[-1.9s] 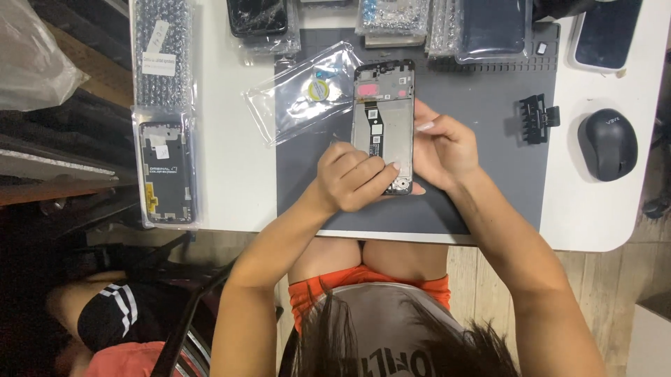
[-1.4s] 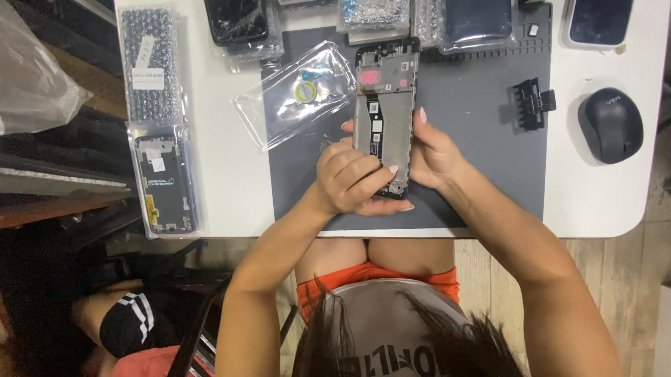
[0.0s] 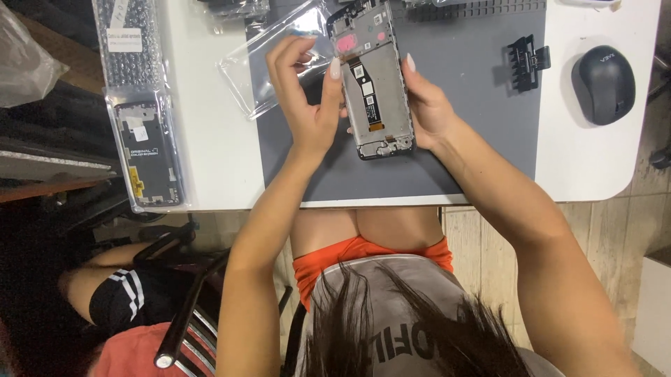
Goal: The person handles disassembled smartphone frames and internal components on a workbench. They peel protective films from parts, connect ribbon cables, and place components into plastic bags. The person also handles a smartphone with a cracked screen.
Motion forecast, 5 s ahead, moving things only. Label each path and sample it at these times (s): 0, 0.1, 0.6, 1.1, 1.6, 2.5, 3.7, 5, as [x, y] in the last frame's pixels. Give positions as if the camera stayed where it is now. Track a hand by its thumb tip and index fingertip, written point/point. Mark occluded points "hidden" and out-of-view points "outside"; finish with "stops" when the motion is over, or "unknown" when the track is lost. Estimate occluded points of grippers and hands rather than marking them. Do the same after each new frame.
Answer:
cracked phone screen assembly with pink sticker: [370, 82] [370, 80] [359, 99] [362, 91] [374, 96] [389, 88] [392, 47] [433, 56]
clear plastic bag with round sticker: [270, 65] [270, 65] [270, 65] [270, 65] [270, 65] [270, 65] [270, 65] [300, 94]
left hand: [332, 66]/[314, 42] [330, 64]/[314, 39] [331, 63]/[325, 32] [330, 55]/[333, 41] [349, 49]/[341, 32] [319, 53]/[348, 58] [372, 107]/[356, 86] [335, 122]/[281, 34]
right hand: [408, 59]/[349, 69] [407, 62]/[348, 74] [393, 114]/[349, 86] [410, 114]/[371, 107] [412, 82]/[377, 91] [405, 57]/[374, 60] [406, 51]/[391, 32] [442, 67]/outside

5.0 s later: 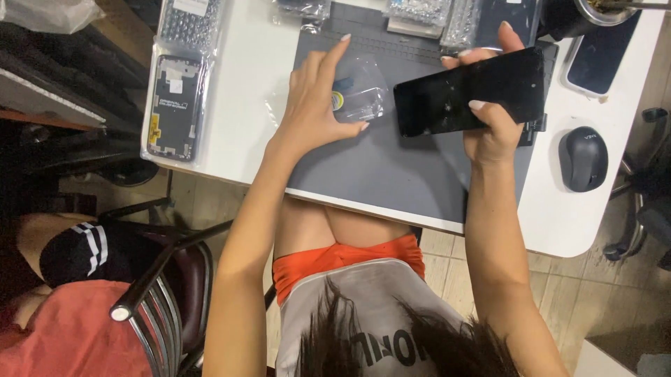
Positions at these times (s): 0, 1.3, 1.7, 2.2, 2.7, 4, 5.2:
cracked phone screen assembly with pink sticker: [469, 92] [460, 79] [475, 73] [499, 83] [423, 96] [417, 97] [430, 91]
clear plastic bag with round sticker: [341, 96] [330, 136] [361, 139] [396, 176] [370, 183] [360, 169] [363, 172]
left hand: [365, 128]/[348, 40] [325, 130]/[367, 80] [379, 151]/[390, 80] [413, 157]/[450, 120] [365, 114]/[441, 116] [353, 117]/[375, 125] [359, 130]/[372, 124]
right hand: [474, 103]/[502, 29] [518, 56]/outside [538, 52]/outside [549, 33]/outside [475, 24]/[491, 10] [464, 35]/[480, 14] [484, 20]/[494, 10]

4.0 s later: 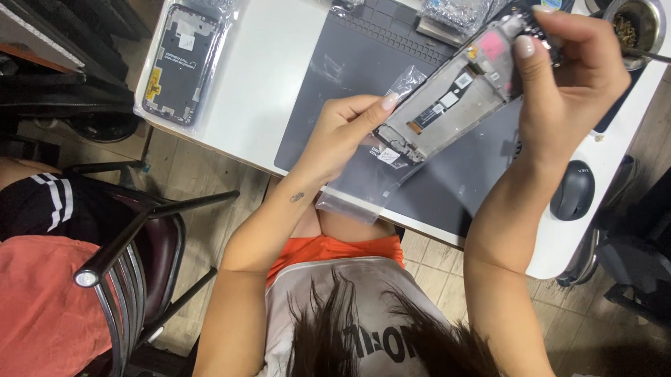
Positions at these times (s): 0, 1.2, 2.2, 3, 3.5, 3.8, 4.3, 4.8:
cracked phone screen assembly with pink sticker: [458, 92] [475, 88] [427, 100] [391, 116] [412, 106] [417, 103] [392, 100] [288, 81]
clear plastic bag with round sticker: [380, 157] [381, 161] [383, 144] [391, 113] [411, 101] [416, 98] [398, 90] [290, 79]
left hand: [390, 100]/[407, 114] [391, 116]/[401, 113] [381, 89]/[391, 86] [373, 76]/[380, 65] [401, 111]/[405, 87] [401, 123]/[411, 84] [414, 139]/[395, 74] [305, 113]/[274, 64]
right hand: [524, 36]/[545, 18] [553, 23]/[561, 17] [478, 42]/[492, 41] [393, 100]/[420, 78] [397, 98]/[410, 94] [405, 91]/[421, 91] [409, 91]/[426, 91] [403, 73]/[412, 78]

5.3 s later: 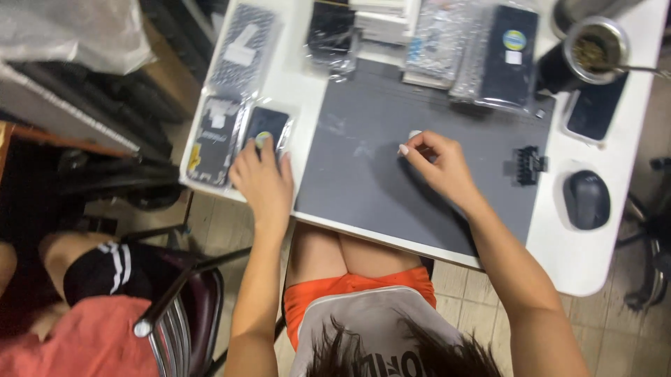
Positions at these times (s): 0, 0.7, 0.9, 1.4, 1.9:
bagged phone screen with silver back: [510, 57] [510, 57] [506, 62] [404, 84] [382, 126]
left hand: [286, 156]/[270, 140] [489, 99]/[522, 71] [464, 101]/[503, 84] [363, 106]/[367, 96] [327, 136]/[340, 135]
right hand: [403, 150]/[407, 152] [541, 110]/[492, 127] [543, 107]/[496, 140] [474, 115]/[469, 121] [441, 126]/[440, 120]

